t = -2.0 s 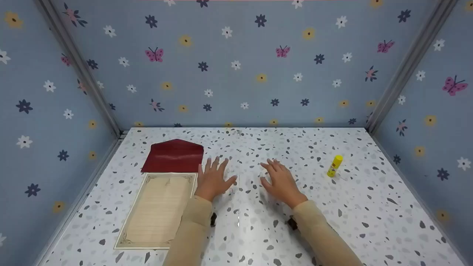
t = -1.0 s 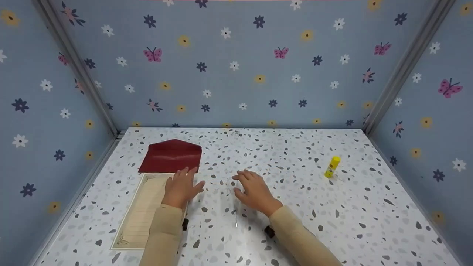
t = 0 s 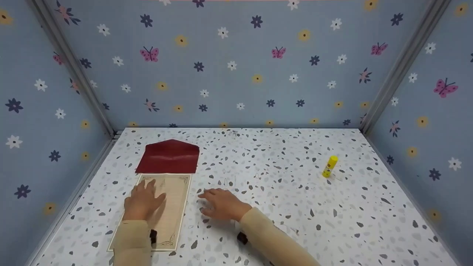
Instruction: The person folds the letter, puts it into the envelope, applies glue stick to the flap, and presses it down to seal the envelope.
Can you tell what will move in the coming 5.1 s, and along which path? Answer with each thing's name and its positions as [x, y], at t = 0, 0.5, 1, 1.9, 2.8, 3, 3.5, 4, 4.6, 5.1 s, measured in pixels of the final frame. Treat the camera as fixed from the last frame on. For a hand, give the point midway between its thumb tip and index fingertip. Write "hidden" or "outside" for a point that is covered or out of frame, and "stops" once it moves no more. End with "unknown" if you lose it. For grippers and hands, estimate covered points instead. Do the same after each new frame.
cream letter paper with decorative border: [153, 211] [153, 211] [154, 211] [163, 211] [190, 205] [199, 204] [215, 202] [230, 200] [244, 198] [250, 197]
left hand: [154, 184] [152, 190] [152, 191] [159, 195] [179, 194] [186, 195] [202, 194] [216, 197] [230, 195] [235, 194]
right hand: [195, 199] [180, 205] unknown

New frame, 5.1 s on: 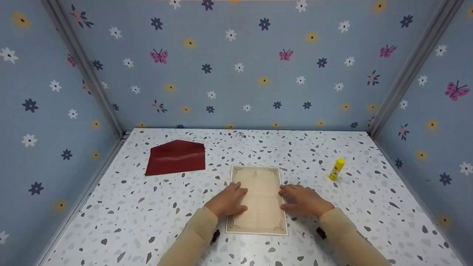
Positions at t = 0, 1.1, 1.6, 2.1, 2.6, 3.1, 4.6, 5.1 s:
cream letter paper with decorative border: [256, 199] [260, 190] stops
left hand: [241, 195] [247, 186] [245, 188] [239, 203] [237, 207] [237, 207] unknown
right hand: [274, 196] [275, 185] [275, 184] [275, 185] [275, 184] [273, 176] [271, 161] [272, 155]

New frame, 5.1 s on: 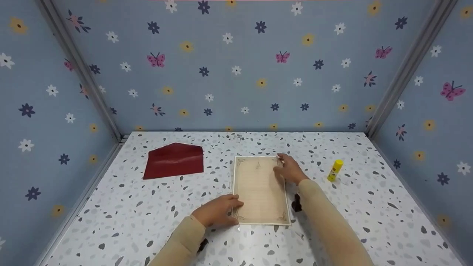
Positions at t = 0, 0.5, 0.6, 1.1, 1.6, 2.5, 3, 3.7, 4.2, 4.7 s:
cream letter paper with decorative border: [259, 189] [260, 188] [259, 188] [260, 188] [260, 189] [260, 195] [260, 205] stops
left hand: [235, 209] [235, 209] [235, 209] [235, 209] [235, 209] [235, 209] [234, 210] [234, 206] [224, 207] [226, 207]
right hand: [271, 157] [273, 151] [273, 151] [272, 152] [271, 154] [277, 171] [278, 185] [279, 200] [279, 203] [278, 210]

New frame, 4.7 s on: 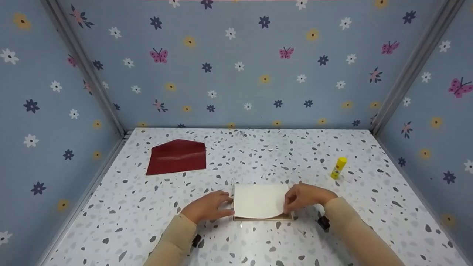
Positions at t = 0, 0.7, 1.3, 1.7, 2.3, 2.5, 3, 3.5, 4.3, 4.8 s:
left hand: [228, 203] [235, 201] [235, 203] [241, 206] [247, 204] [248, 201] [252, 198] [253, 197] [249, 195] [247, 194]
right hand: [281, 207] [281, 209] [279, 212] [279, 212] [270, 205] [267, 201] [262, 192] [259, 185] [267, 184] [268, 186]

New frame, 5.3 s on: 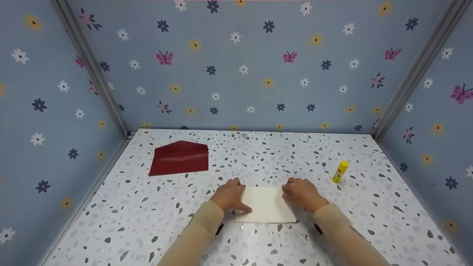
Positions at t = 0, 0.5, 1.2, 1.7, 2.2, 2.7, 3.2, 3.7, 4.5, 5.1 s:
cream letter paper with decorative border: [265, 204] [265, 204] [265, 204] [265, 204] [265, 203] [264, 203] [264, 202] [267, 202] [267, 202] [266, 188]
left hand: [243, 196] [240, 195] [237, 194] [238, 192] [240, 191] [240, 190] [240, 187] [242, 184] [246, 180] [245, 176]
right hand: [277, 190] [280, 192] [280, 192] [280, 192] [280, 192] [280, 192] [279, 188] [269, 178] [268, 180] [274, 168]

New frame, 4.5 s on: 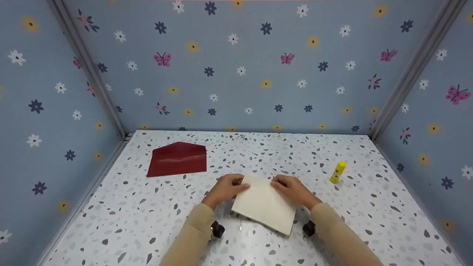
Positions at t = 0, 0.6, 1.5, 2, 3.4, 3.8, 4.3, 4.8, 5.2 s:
cream letter paper with decorative border: [265, 203] [264, 188] [265, 174] [263, 175] [264, 180] [264, 190] stops
left hand: [244, 181] [243, 177] [248, 173] [244, 166] [243, 170] [241, 172] stops
right hand: [266, 180] [272, 169] [275, 166] [274, 173] stops

